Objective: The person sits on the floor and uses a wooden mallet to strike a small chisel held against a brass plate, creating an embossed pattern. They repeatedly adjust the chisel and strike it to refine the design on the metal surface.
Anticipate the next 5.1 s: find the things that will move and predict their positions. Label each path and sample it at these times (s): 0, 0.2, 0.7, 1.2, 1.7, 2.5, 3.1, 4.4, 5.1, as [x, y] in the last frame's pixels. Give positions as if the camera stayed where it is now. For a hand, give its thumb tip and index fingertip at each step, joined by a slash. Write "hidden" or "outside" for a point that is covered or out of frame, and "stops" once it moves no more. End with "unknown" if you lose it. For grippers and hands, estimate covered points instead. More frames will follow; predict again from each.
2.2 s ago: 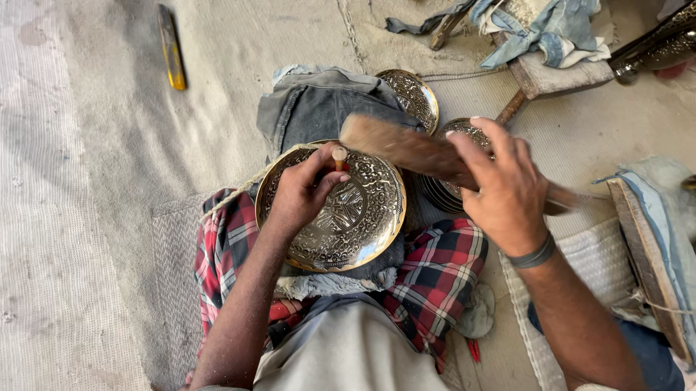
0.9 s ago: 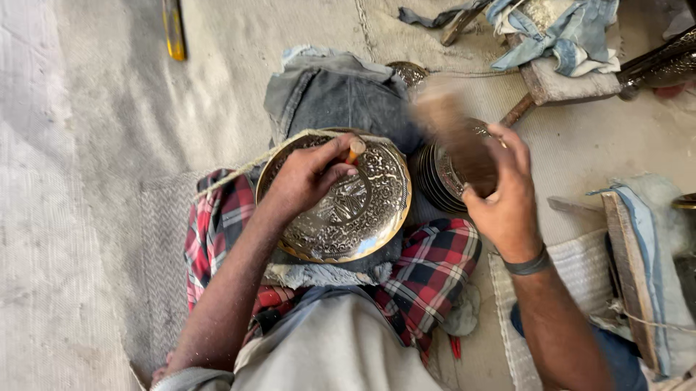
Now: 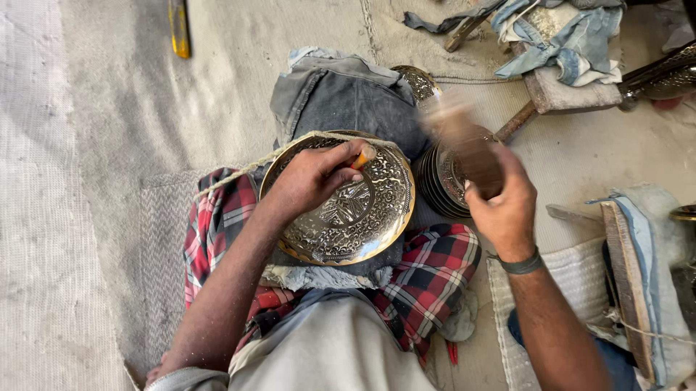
wooden stick mallet: [476, 161] [468, 164] [466, 231] [436, 252] [453, 252] [459, 214] [470, 188] [478, 180] [460, 182]
small chisel with orange and red handle: [357, 162] [358, 163] [291, 176] [279, 230] [378, 172] [390, 174] [350, 160] [363, 163] [360, 164]
left hand: [363, 178]/[368, 142] [361, 180]/[367, 146] [301, 193]/[289, 161] [290, 245]/[274, 210] [379, 189]/[401, 158] [384, 188]/[410, 164] [357, 173]/[346, 142] [367, 178]/[365, 144] [368, 181]/[363, 152]
right hand: [471, 182]/[495, 142] [465, 185]/[487, 146] [437, 246]/[461, 226] [410, 269]/[430, 251] [433, 268]/[465, 235] [444, 239]/[473, 207] [489, 206]/[458, 157] [486, 197]/[480, 146] [466, 209]/[472, 157]

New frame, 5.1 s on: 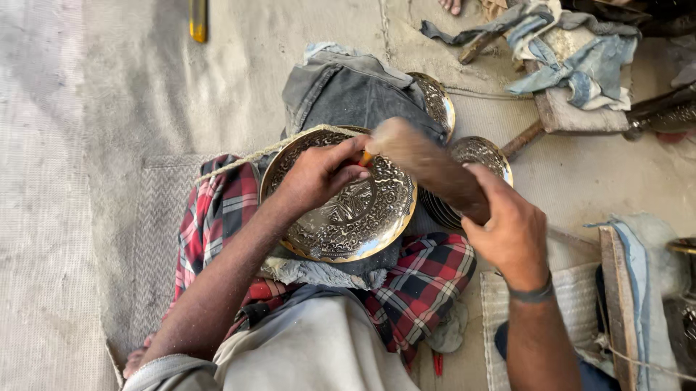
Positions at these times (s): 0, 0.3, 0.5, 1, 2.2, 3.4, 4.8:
wooden stick mallet: [459, 187] [492, 175] [492, 183] [458, 187] [459, 223] [470, 188] [486, 178]
small chisel with orange and red handle: [362, 160] [362, 157] [362, 159] [364, 160] [356, 154] [357, 155] [347, 156]
left hand: [368, 178]/[367, 148] [366, 179]/[368, 146] [366, 179]/[368, 150] [367, 179]/[371, 147] [357, 170]/[358, 134] [361, 172]/[366, 134] [350, 165]/[339, 135]
right hand: [462, 215]/[474, 163] [472, 201]/[502, 161] [462, 203]/[488, 169] [467, 221]/[482, 176] [438, 247]/[459, 216] [474, 207]/[479, 160] [488, 172]/[468, 136]

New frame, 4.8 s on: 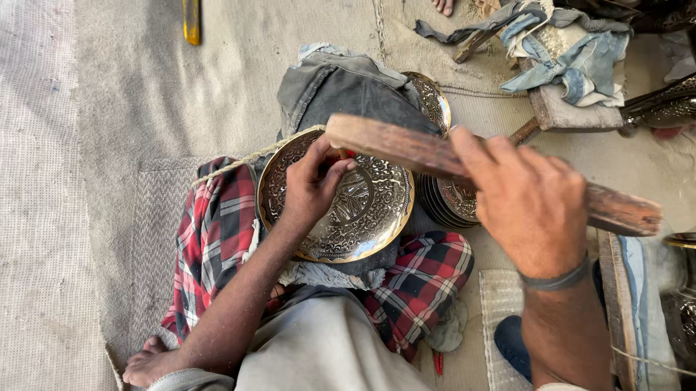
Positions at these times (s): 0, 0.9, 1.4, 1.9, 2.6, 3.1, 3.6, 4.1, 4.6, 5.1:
wooden stick mallet: [484, 172] [465, 180] [468, 187] [445, 239] [459, 235] [438, 217] [467, 216] [436, 208] [467, 209] [438, 234]
small chisel with orange and red handle: [346, 154] [335, 153] [331, 144] [382, 164] [383, 174] [380, 170] [377, 168] [374, 169] [369, 170] [355, 150]
left hand: [348, 163]/[337, 134] [345, 164]/[338, 141] [340, 158]/[325, 125] [380, 174]/[405, 149] [380, 186]/[406, 165] [376, 182]/[400, 159] [373, 181]/[397, 157] [372, 181]/[396, 153] [367, 187]/[391, 157] [360, 172]/[366, 136]
right hand: [486, 166]/[465, 131] [468, 196]/[462, 142] [435, 209]/[460, 184] [417, 252]/[442, 236] [425, 246]/[455, 225] [431, 237]/[457, 211] [432, 232]/[459, 207] [432, 230]/[458, 202] [431, 228]/[459, 201] [409, 260]/[428, 242]

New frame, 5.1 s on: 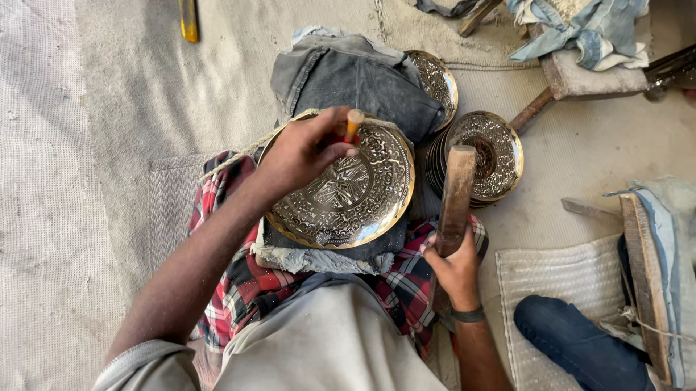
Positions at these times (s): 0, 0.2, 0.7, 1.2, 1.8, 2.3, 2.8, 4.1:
wooden stick mallet: [452, 217] [434, 234] [465, 200] [464, 214] [458, 223] [454, 223] [464, 227] [428, 229]
small chisel with orange and red handle: [350, 134] [378, 147] [389, 162] [387, 165] [387, 170] [387, 173] [380, 173] [372, 176]
left hand: [357, 156]/[360, 118] [377, 162]/[388, 129] [386, 175]/[409, 155] [385, 178]/[411, 155] [384, 183]/[409, 162] [382, 188]/[410, 166] [375, 188]/[402, 167] [366, 181]/[392, 163]
right hand: [423, 246]/[442, 227] [410, 257]/[429, 237] [451, 227]/[476, 203] [438, 242]/[462, 215] [432, 246]/[459, 221] [428, 248]/[455, 223] [429, 245]/[455, 224] [422, 252]/[443, 226]

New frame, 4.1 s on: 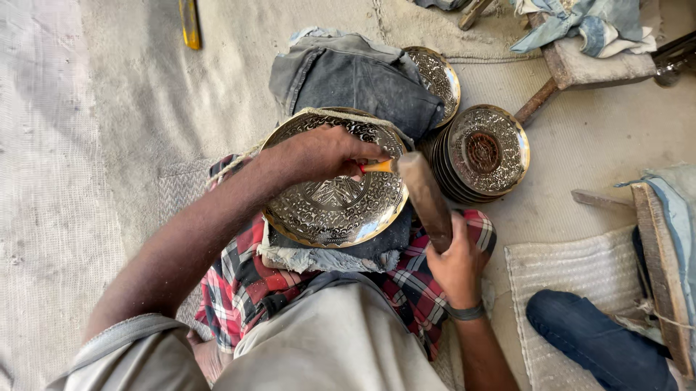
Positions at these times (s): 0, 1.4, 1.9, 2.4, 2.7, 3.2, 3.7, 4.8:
wooden stick mallet: [433, 217] hidden [487, 190] [456, 112] [481, 117] [430, 115] [429, 119] [459, 152]
small chisel with orange and red handle: [370, 167] [335, 138] [344, 143] [335, 154] [330, 160] [336, 153] [333, 164] hidden
left hand: [364, 173]/[389, 153] [348, 152]/[325, 129] [352, 153]/[332, 130] [350, 155]/[331, 148] [347, 159]/[330, 149] [347, 159]/[331, 148] [346, 161]/[334, 153] [345, 163]/[339, 156]
right hand: [428, 241]/[448, 214] [376, 266]/[377, 250] [475, 230]/[492, 189] [447, 121]/[409, 76] [441, 114]/[405, 72] [472, 133]/[449, 89] [463, 132]/[442, 93] [490, 149]/[470, 118]

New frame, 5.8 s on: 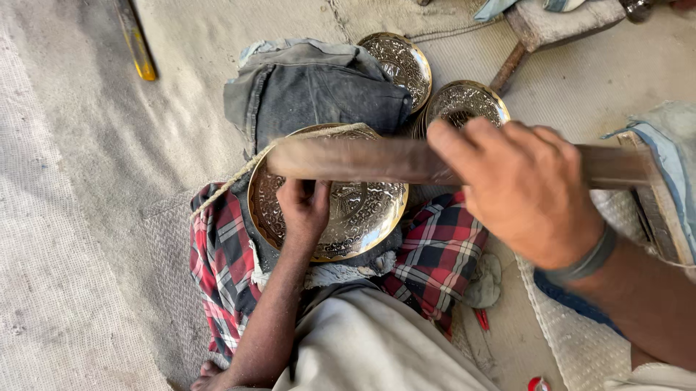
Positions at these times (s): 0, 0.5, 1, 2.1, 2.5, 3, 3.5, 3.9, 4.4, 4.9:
wooden stick mallet: [457, 163] [449, 166] [470, 165] [427, 163] [439, 215] [449, 184] [478, 195] [482, 191] [448, 192] [448, 182]
small chisel with orange and red handle: hidden hidden hidden [306, 159] [364, 156] [370, 154] [370, 157] [370, 159] [369, 155] [331, 143]
left hand: [327, 173]/[322, 167] [332, 171]/[321, 164] [333, 173]/[324, 160] [324, 165]/[293, 143] [364, 169]/[376, 136] [367, 167]/[388, 139] [367, 169]/[389, 141] [366, 169]/[392, 142] [365, 167]/[388, 141] [340, 158]/[329, 122]
right hand: [458, 162]/[431, 131] [455, 163]/[437, 131] [459, 175]/[444, 129] [440, 190]/[451, 139] [414, 241]/[432, 213] [441, 216]/[460, 185] [448, 218]/[471, 197] [449, 217]/[474, 194] [449, 223]/[470, 187] [433, 214]/[458, 173]

